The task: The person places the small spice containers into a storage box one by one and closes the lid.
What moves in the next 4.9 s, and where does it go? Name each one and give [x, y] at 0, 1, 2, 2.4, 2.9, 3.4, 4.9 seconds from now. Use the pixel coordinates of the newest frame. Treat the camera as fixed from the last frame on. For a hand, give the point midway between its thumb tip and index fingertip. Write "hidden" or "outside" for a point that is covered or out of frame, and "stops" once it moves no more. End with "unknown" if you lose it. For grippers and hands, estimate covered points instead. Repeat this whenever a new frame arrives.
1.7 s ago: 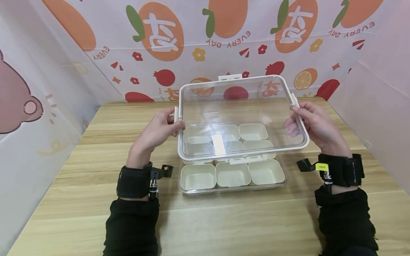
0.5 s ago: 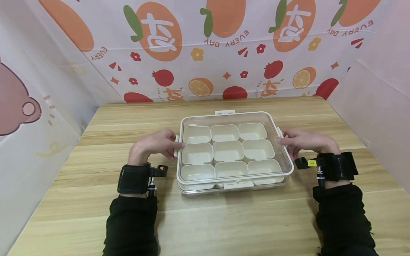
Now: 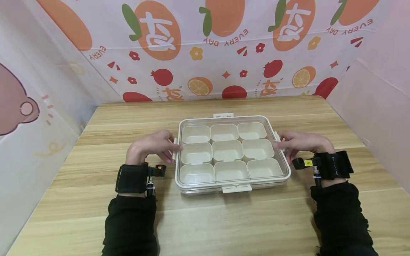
clear lid with white latches: [230, 150] [229, 141] stops
clear storage box with nine cream cups: [229, 157] [229, 149] stops
left hand: [168, 149] [170, 140] [170, 140] [168, 139] [166, 138] [171, 137] [178, 141]

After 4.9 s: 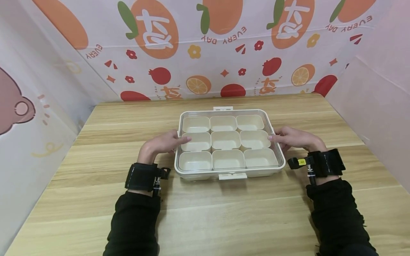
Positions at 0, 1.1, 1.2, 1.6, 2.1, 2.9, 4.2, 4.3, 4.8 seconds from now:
left hand: [177, 140] [221, 172] [221, 172] [221, 171] [218, 167] [212, 153] [191, 146] stops
right hand: [259, 141] [247, 124] [247, 123] [245, 123] [248, 122] [254, 126] [247, 164] [247, 166] [248, 148]

